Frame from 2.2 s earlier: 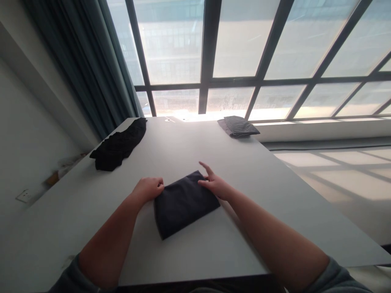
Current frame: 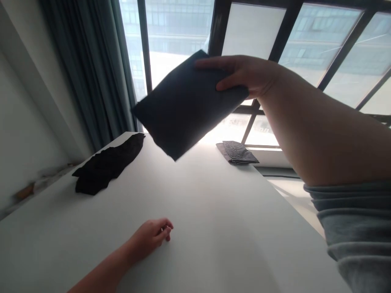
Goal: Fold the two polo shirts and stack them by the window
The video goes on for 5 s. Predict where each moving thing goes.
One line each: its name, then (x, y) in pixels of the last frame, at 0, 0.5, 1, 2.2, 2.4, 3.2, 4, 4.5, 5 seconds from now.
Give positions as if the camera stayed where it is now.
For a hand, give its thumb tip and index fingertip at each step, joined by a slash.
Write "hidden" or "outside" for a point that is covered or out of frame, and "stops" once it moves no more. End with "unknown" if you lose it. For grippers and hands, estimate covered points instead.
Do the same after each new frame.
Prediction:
folded dark gray polo shirt: (186, 102) (222, 136) (237, 150) (241, 152) stops
black polo shirt: (106, 162) (106, 162) (106, 162) (113, 159) (115, 144) (181, 189) (182, 186) (182, 188) (184, 194)
left hand: (169, 230)/(171, 233) (172, 224)/(173, 228) (174, 220)/(174, 224) (95, 152)/(96, 152) (121, 107)/(119, 105) (179, 241)/(184, 215) (165, 208)/(163, 205) (159, 204)/(158, 201) (175, 214)/(172, 212)

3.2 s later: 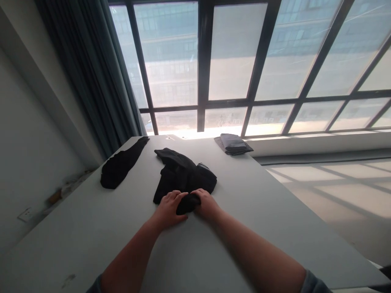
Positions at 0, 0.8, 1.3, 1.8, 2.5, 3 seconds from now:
left hand: (184, 213)/(186, 194) (171, 190)/(170, 189) (166, 189)/(165, 186) (178, 191)/(176, 191) (179, 198)/(178, 191) (171, 195)/(175, 183)
right hand: (196, 204)/(191, 196) (203, 185)/(202, 184) (203, 184)/(201, 184) (203, 184)/(201, 188) (201, 189)/(201, 188) (202, 190)/(203, 184)

